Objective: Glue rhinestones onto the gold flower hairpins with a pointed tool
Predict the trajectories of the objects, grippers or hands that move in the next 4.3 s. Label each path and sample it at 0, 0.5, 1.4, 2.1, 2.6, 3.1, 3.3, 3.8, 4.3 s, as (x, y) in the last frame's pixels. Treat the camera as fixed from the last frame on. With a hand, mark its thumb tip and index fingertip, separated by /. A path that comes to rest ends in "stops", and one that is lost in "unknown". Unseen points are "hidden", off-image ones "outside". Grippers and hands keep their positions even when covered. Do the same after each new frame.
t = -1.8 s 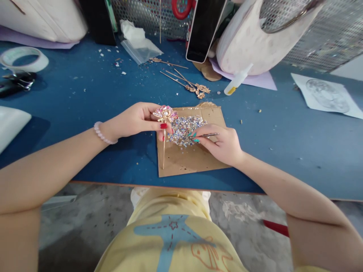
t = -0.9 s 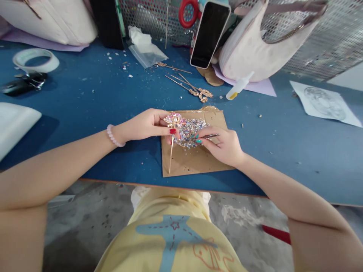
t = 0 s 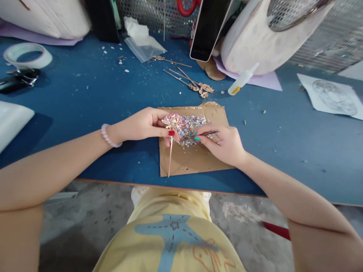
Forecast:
left hand: (176, 137)/(182, 133) (175, 138)/(187, 129) (174, 138)/(189, 122) (173, 138)/(190, 124) stops

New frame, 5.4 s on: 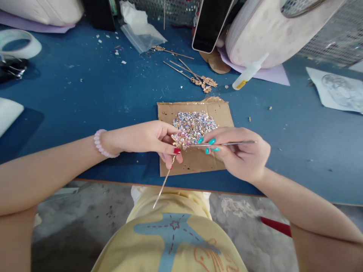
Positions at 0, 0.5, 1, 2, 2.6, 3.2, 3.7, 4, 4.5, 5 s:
gold flower hairpin with pink rhinestones: (179, 146) (180, 155) (179, 134) (181, 130) (175, 131) (166, 101) (167, 106) (168, 112) stops
pointed metal tweezers: (223, 144) (227, 161) (229, 149) (225, 118) (225, 113) (240, 103) (231, 110) (227, 114) (220, 130) (223, 125)
brown cardboard sheet with rhinestones: (196, 137) (196, 137) (196, 137) (196, 137) (196, 137) (198, 141) (193, 142) stops
left hand: (181, 157)/(185, 150) (186, 169)/(192, 164) (183, 144)/(181, 144) (180, 135)/(173, 140) (173, 138)/(165, 144) (165, 106)/(163, 112) (167, 110)/(162, 117) (168, 119)/(159, 124) stops
right hand: (210, 145)/(209, 149) (219, 164)/(210, 172) (216, 150)/(214, 153) (219, 119)/(220, 119) (222, 111)/(214, 115) (226, 104)/(224, 106) (220, 108)/(217, 112) (215, 113)/(213, 117) (209, 133)/(202, 137) (212, 128)/(204, 130)

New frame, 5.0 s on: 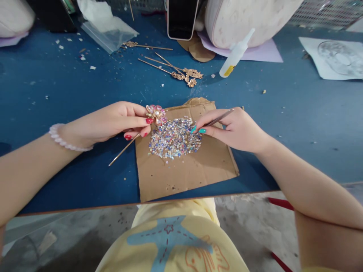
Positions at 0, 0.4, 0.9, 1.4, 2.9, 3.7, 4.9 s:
right hand: (201, 128)/(194, 131) (199, 127)/(192, 128) (206, 132)/(203, 134) stops

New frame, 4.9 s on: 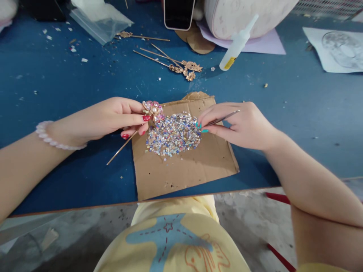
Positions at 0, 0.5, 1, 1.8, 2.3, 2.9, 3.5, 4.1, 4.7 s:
gold flower hairpin with pink rhinestones: (150, 116) (150, 116) (150, 116) (169, 140) (171, 145) stops
pointed metal tweezers: (218, 121) (218, 120) (217, 120) (236, 127) (220, 148) (211, 155) stops
left hand: (147, 120)/(142, 131) (147, 121)/(144, 131) (148, 121)/(145, 131) (170, 155)/(171, 163) (171, 160)/(177, 163) stops
right hand: (204, 125)/(200, 130) (204, 125)/(199, 130) (203, 126)/(200, 130) (201, 130)/(197, 137) (191, 146)/(185, 156) (187, 153)/(183, 155) stops

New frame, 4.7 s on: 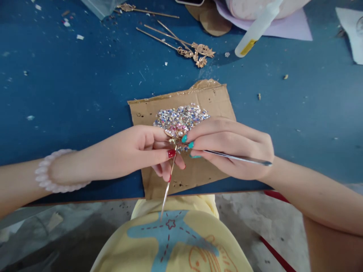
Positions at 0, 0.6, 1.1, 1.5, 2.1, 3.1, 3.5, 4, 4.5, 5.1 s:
gold flower hairpin with pink rhinestones: (177, 138) (178, 140) (177, 140) (178, 140) (178, 139) (172, 132) (166, 118) stops
pointed metal tweezers: (226, 155) (231, 155) (227, 156) (229, 158) (228, 157) (245, 134) (234, 123) (217, 121) (218, 120) (218, 129)
left hand: (177, 154)/(182, 161) (175, 158)/(184, 164) (175, 158)/(185, 160) (174, 155)/(182, 164) (174, 158)/(183, 161) (171, 147)/(176, 156) (166, 131)/(169, 141) (165, 127)/(167, 139) stops
right hand: (196, 149)/(191, 152) (202, 150)/(195, 154) (197, 149)/(193, 153) (195, 151)/(195, 157) (195, 153)/(194, 155) (210, 137)/(204, 143) (204, 125)/(199, 130) (199, 123)/(195, 126) (199, 122)/(193, 128) (199, 133)/(194, 137)

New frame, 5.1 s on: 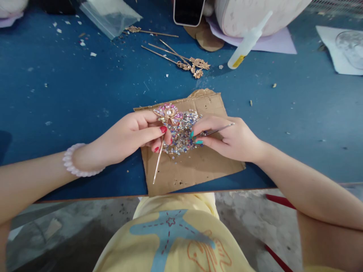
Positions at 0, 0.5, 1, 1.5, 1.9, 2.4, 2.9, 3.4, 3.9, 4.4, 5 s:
pointed metal tweezers: (213, 131) (216, 133) (219, 140) (220, 141) (221, 139) (222, 136) (224, 137) (222, 137) stops
left hand: (166, 131)/(167, 140) (166, 131)/(168, 140) (168, 138)/(179, 137) (171, 139)/(184, 134) (171, 138)/(180, 137) (170, 137)/(178, 139) (171, 141)/(181, 130) (173, 142)/(183, 130) (173, 142)/(183, 128) (174, 144)/(182, 131) (173, 145)/(182, 128)
right hand: (197, 136)/(192, 139) (202, 137)/(199, 141) (196, 147)/(193, 147) (195, 147)/(190, 148) (198, 144)/(192, 146) (197, 145)/(193, 145) (195, 148)/(194, 148) (193, 147)/(190, 149) stops

